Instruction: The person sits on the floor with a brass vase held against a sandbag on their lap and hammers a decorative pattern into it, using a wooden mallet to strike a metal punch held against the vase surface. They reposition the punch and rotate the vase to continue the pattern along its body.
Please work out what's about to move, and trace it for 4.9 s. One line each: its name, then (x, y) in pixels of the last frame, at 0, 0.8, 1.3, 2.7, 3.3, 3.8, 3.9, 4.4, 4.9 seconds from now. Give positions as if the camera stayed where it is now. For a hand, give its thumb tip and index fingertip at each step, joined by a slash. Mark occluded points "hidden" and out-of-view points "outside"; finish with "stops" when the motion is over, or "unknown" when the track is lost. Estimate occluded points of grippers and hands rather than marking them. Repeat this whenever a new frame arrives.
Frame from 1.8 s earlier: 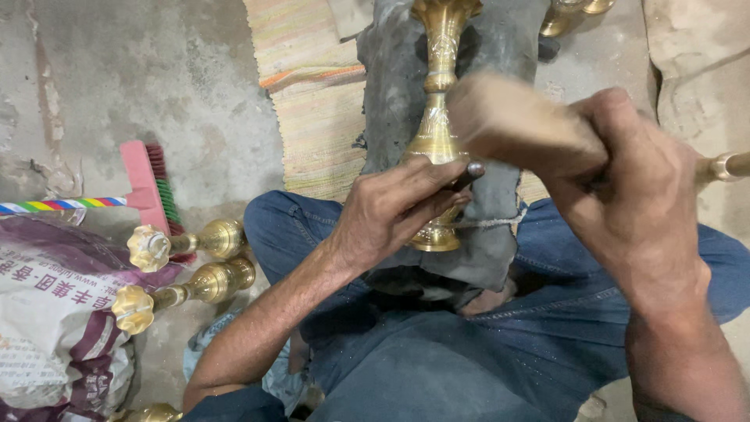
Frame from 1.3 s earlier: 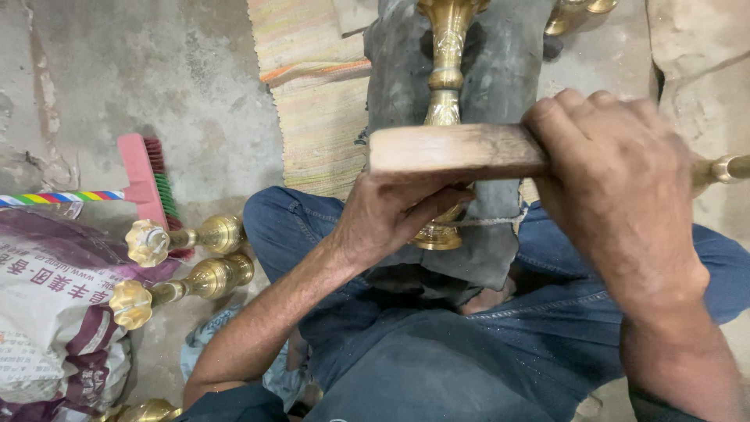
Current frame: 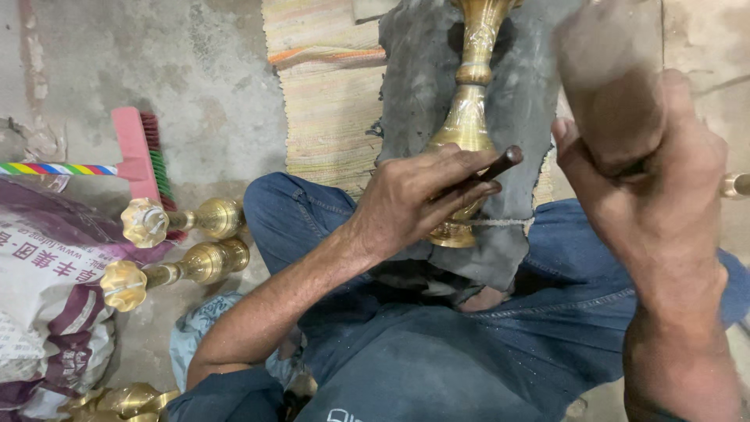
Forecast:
wooden mallet block: (612, 94) (536, 138) (563, 113) (604, 109) (559, 125) (523, 149) (522, 118) (502, 122) (511, 109)
metal punch: (492, 169) (492, 175) (497, 166) (495, 172) (498, 178) (432, 143) (419, 136) (428, 170) (423, 176)
engraved brass vase: (466, 127) (466, 127) (466, 127) (466, 127) (466, 127) (466, 127) (466, 127) (458, 146) (465, 128)
left hand: (485, 201)/(494, 156) (485, 200)/(487, 171) (485, 199)/(496, 157) (477, 205)/(491, 162) (473, 206)/(488, 171) (466, 205)/(478, 189) (430, 161)/(431, 155) (424, 183)/(423, 163) (445, 195)/(435, 170)
right hand: (579, 140)/(602, 131) (587, 150)/(610, 124) (579, 140)/(606, 122) (575, 153)/(610, 127) (580, 161)/(616, 138) (578, 162)/(596, 142) (516, 156)/(553, 123) (477, 192)/(499, 122) (496, 171)/(528, 127)

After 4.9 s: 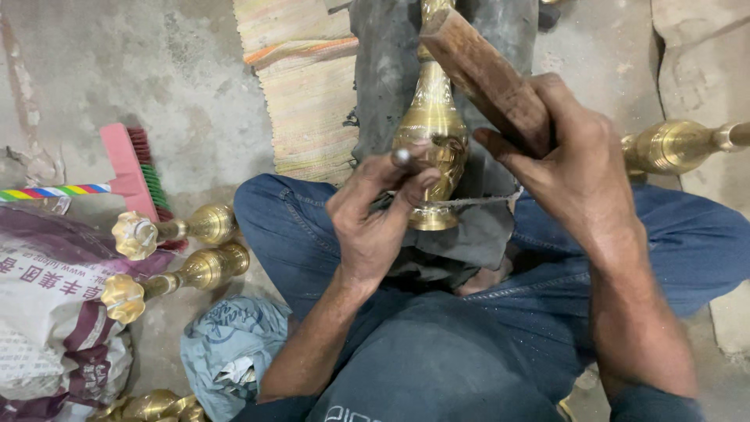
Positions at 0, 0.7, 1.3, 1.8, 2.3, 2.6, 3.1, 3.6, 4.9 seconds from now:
wooden mallet block: (490, 82) (495, 154) (497, 116) (489, 157) (481, 154) (488, 153) (485, 125) (480, 148) (475, 150)
left hand: (430, 178)/(416, 154) (437, 185)/(429, 170) (446, 183)/(432, 164) (435, 198)/(429, 182) (442, 190)/(435, 168) (440, 193)/(431, 178) (447, 189)/(438, 165) (438, 192)/(428, 172) (437, 198)/(438, 174)
right hand: (482, 148)/(510, 99) (587, 139)/(576, 113) (563, 129)/(576, 106) (567, 123)/(566, 108) (567, 123)/(570, 104) (549, 140)/(561, 111) (565, 134)/(571, 116) (565, 152)/(569, 131) (547, 141)/(568, 117)

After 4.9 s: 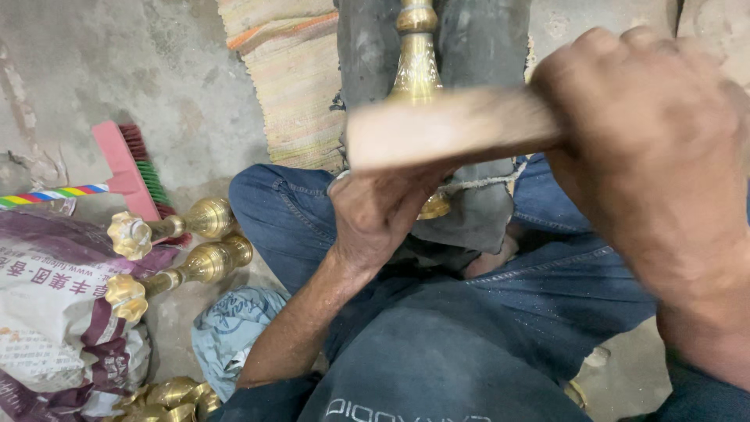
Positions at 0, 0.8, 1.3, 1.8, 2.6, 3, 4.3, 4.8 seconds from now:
wooden mallet block: (469, 129) (474, 137) (485, 126) (494, 180) (485, 136) (483, 135) (472, 141) (488, 164)
left hand: (434, 180)/(433, 156) (432, 187)/(433, 164) (436, 183)/(438, 163) (425, 184)/(413, 161) (434, 180)/(426, 164) (439, 178)/(430, 160) (440, 180)/(428, 163) (439, 190)/(425, 171)
right hand: (548, 114)/(569, 87) (534, 116)/(558, 90) (573, 101)/(577, 96) (532, 124)/(544, 91) (563, 100)/(552, 81) (548, 116)/(543, 90) (533, 108)/(552, 108) (527, 111)/(544, 93)

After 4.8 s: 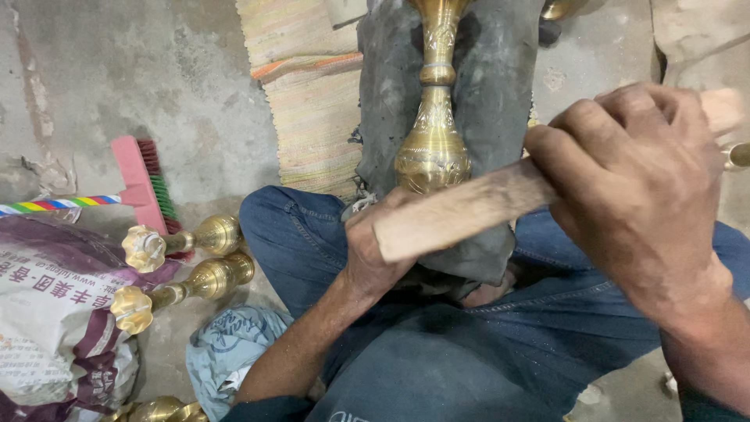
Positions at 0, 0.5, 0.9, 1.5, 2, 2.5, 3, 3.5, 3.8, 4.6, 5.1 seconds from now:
wooden mallet block: (492, 202) (497, 212) (507, 176) (505, 159) (493, 163) (490, 160) (486, 172) (496, 161) (484, 179) (422, 108) (472, 152)
engraved brass vase: (434, 138) (434, 138) (434, 138) (434, 138) (434, 138) (434, 138) (434, 138) (434, 138) (434, 138) (424, 160) (420, 156)
left hand: (443, 222)/(431, 203) (435, 235)/(428, 216) (425, 210)/(423, 193) (430, 192)/(418, 178) (426, 196)/(420, 172) (426, 195)/(421, 173) (431, 200)/(430, 186) (430, 198)/(422, 186) (424, 205)/(422, 189) (388, 158)/(383, 136) (439, 198)/(441, 179)
right hand: (529, 156)/(545, 143) (547, 166)/(545, 149) (570, 169)/(567, 150) (568, 179)/(565, 164) (564, 176)/(561, 164) (573, 185)/(571, 173) (581, 187)/(575, 177) (573, 186)/(568, 175) (572, 179)/(564, 169) (399, 168)/(444, 93) (523, 177)/(528, 142)

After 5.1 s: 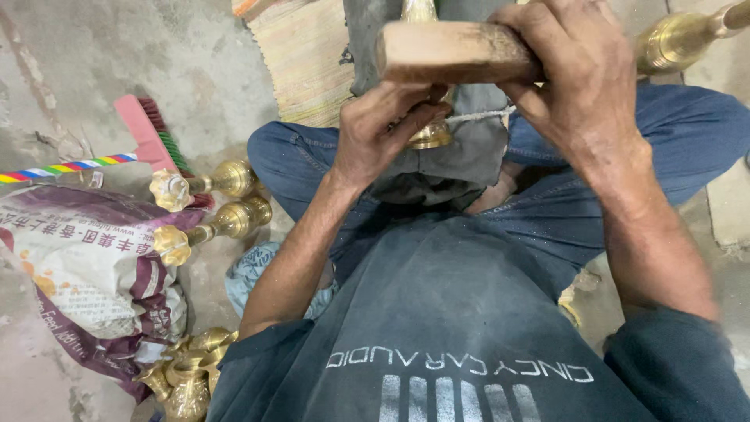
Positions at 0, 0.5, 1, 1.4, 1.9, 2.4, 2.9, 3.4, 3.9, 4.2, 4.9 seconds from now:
wooden mallet block: (463, 53) (487, 73) (502, 49) (495, 50) (475, 63) (482, 57) (488, 45) (585, 33) (533, 36) (490, 54) (507, 49)
right hand: (515, 73)/(516, 30) (566, 62)/(558, 36) (573, 63)/(562, 37) (572, 59)/(561, 33) (576, 64)/(561, 39) (582, 64)/(568, 38) (586, 63)/(570, 41) (581, 58)/(561, 35) (581, 57)/(559, 37) (597, 55)/(576, 35) (603, 56)/(579, 36)

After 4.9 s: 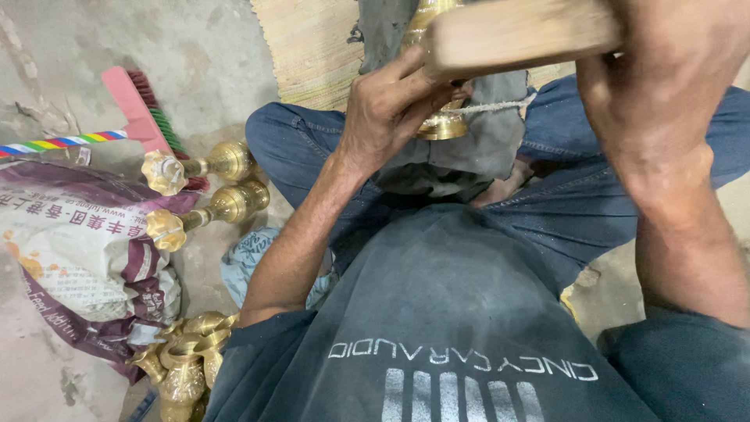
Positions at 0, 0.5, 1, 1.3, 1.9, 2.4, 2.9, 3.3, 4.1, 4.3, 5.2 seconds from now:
wooden mallet block: (527, 35) (554, 26) (553, 33) (488, 56) (491, 62) (492, 49) (480, 77) (479, 14) outside outside (447, 15)
metal punch: (462, 74) (465, 75) (432, 82) hidden hidden hidden hidden (355, 46) (421, 45) (415, 60) hidden
engraved brass vase: (422, 26) (422, 26) (422, 26) (422, 26) (422, 26) (422, 26) (422, 26) (435, 39) (443, 32) stops
left hand: (454, 99)/(463, 74) (449, 103)/(459, 69) (441, 101)/(440, 73) (436, 103)/(432, 88) (430, 105)/(431, 86) (429, 106)/(435, 86) (424, 114)/(421, 95) (374, 70)/(368, 40) (439, 71)/(429, 46) (442, 74)/(430, 52) (439, 67)/(421, 55)
right hand: (628, 46)/(606, 25) (606, 63)/(613, 42) (601, 55)/(606, 34) (601, 55)/(605, 38) (593, 63)/(600, 49) (593, 70)/(600, 56) (578, 70)/(589, 60) (466, 67)/outside (502, 36)/outside (556, 31)/outside outside

